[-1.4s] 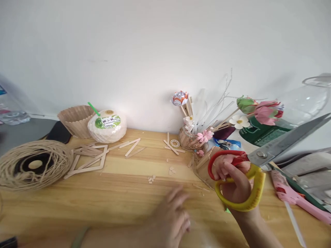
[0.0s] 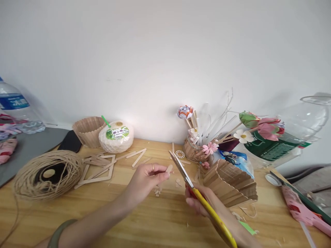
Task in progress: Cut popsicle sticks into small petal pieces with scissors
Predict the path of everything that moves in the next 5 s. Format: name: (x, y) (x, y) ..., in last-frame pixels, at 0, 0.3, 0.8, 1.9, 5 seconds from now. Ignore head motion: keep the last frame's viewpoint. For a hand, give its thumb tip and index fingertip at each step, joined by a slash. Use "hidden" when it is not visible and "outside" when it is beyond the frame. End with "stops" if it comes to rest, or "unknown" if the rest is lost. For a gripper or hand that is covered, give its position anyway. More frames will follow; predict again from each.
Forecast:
scissors with red and yellow handles: (193, 189) (192, 197) (191, 198) (187, 216) hidden
wooden popsicle stick: (165, 175) (168, 175) (168, 177) (166, 191) (164, 194)
left hand: (171, 174)/(172, 174) (173, 176)/(173, 177) (172, 178)/(173, 181) (172, 192)/(171, 197) (173, 190)/(172, 198)
right hand: (183, 200)/(193, 205) (183, 206)/(191, 208) (184, 208)/(194, 209) (184, 233)/(187, 224) unknown

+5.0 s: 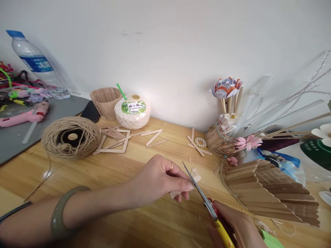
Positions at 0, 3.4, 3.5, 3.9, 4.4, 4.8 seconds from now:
scissors with red and yellow handles: hidden hidden hidden hidden (246, 198) (264, 191)
wooden popsicle stick: (184, 188) (189, 211) (188, 210) (186, 206) (181, 185) hidden
left hand: (196, 188)/(193, 196) (207, 227)/(212, 196) (207, 224)/(212, 194) (203, 217)/(210, 190) (201, 181)/(203, 167) (170, 150)/(173, 148)

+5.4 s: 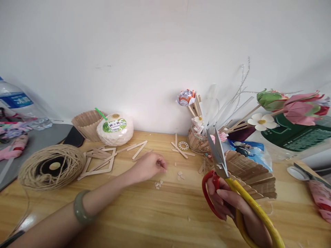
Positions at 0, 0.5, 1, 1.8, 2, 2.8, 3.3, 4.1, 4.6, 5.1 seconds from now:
scissors with red and yellow handles: (225, 176) (226, 177) (224, 175) (215, 181) (216, 181) (227, 199) (213, 195) (202, 204) stops
wooden popsicle stick: hidden hidden hidden (171, 168) (176, 174) (191, 203) (182, 183) (184, 187) stops
left hand: (166, 171)/(166, 171) (168, 162)/(173, 158) (177, 178)/(180, 179) (182, 168)/(182, 173) (187, 175)/(184, 183) (196, 191)/(190, 206) (190, 184)/(183, 182) (191, 183)/(181, 185) stops
right hand: (215, 184)/(218, 204) (215, 186)/(222, 204) (212, 184)/(219, 200) (203, 189)/(214, 209) (202, 191)/(210, 208) (193, 205)/(201, 202) (205, 207)/(196, 206) (200, 221)/(187, 206) (198, 221)/(188, 211) (196, 220)/(195, 219)

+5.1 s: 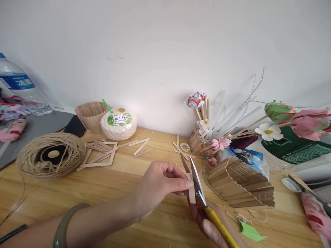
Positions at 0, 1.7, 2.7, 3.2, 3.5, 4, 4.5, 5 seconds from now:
wooden popsicle stick: (191, 188) (178, 186) (182, 184) (181, 178) (181, 177) (181, 178) (183, 174) (182, 173)
left hand: (200, 183)/(188, 184) (184, 183)/(184, 184) (190, 182)/(183, 186) (186, 178)/(182, 178) (183, 178)/(183, 175) (181, 179)/(183, 178) (192, 181)/(186, 181) (191, 177)/(186, 183)

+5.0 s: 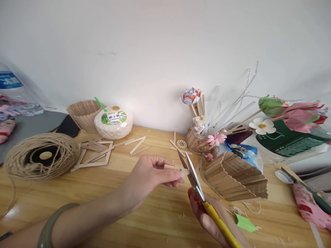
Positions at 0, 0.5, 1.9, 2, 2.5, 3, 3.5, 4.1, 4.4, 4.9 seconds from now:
scissors with red and yellow handles: (202, 199) (201, 200) (202, 193) (206, 190) (208, 186) (202, 195) (198, 196) stops
wooden popsicle stick: (177, 169) (175, 165) (172, 159) (171, 159) (176, 159) (176, 161) (178, 168) (179, 171) stops
left hand: (186, 173)/(181, 179) (184, 168)/(179, 172) (178, 162)/(174, 166) (179, 163)/(172, 165) (174, 159)/(174, 162) (180, 164)/(181, 164) (182, 170)/(183, 172) (185, 175)/(182, 175) (182, 174)/(181, 176) (182, 171)/(182, 178)
right hand: (201, 215)/(198, 217) (198, 216)/(200, 217) (198, 205)/(201, 213) (199, 197)/(201, 210) (204, 193)/(204, 210) (195, 209)/(192, 208) (193, 208)/(192, 209) (194, 214)/(194, 213) (192, 215)/(193, 214) (190, 210)/(193, 210)

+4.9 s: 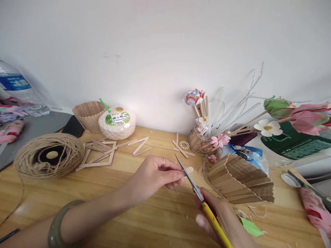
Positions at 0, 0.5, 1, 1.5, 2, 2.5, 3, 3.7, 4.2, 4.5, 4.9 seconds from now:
scissors with red and yellow handles: (202, 200) (204, 198) (218, 184) (206, 190) (223, 184) (223, 182) (223, 183) (221, 182) (222, 183) (221, 183) (213, 187)
wooden popsicle stick: (183, 172) (184, 169) (202, 155) (190, 162) (205, 154) (206, 153) (206, 153) (204, 154) (204, 155) (204, 154) (194, 160)
left hand: (186, 173)/(186, 180) (184, 171)/(186, 173) (192, 233)/(182, 194) (201, 235)/(204, 213) (186, 199)/(195, 203) (182, 169)/(184, 170) (184, 170)/(185, 170) (182, 172)/(187, 175) (179, 174)/(182, 176) (177, 179)/(179, 171) (184, 155)/(185, 158)
right hand: (194, 213)/(197, 212) (198, 210)/(202, 212) (212, 190)/(210, 201) (191, 196)/(205, 202) (212, 190)/(214, 199) (216, 189)/(218, 201) (216, 191)/(218, 201) (215, 191)/(216, 201) (215, 192)/(216, 202) (214, 191)/(214, 201) (199, 194)/(209, 202)

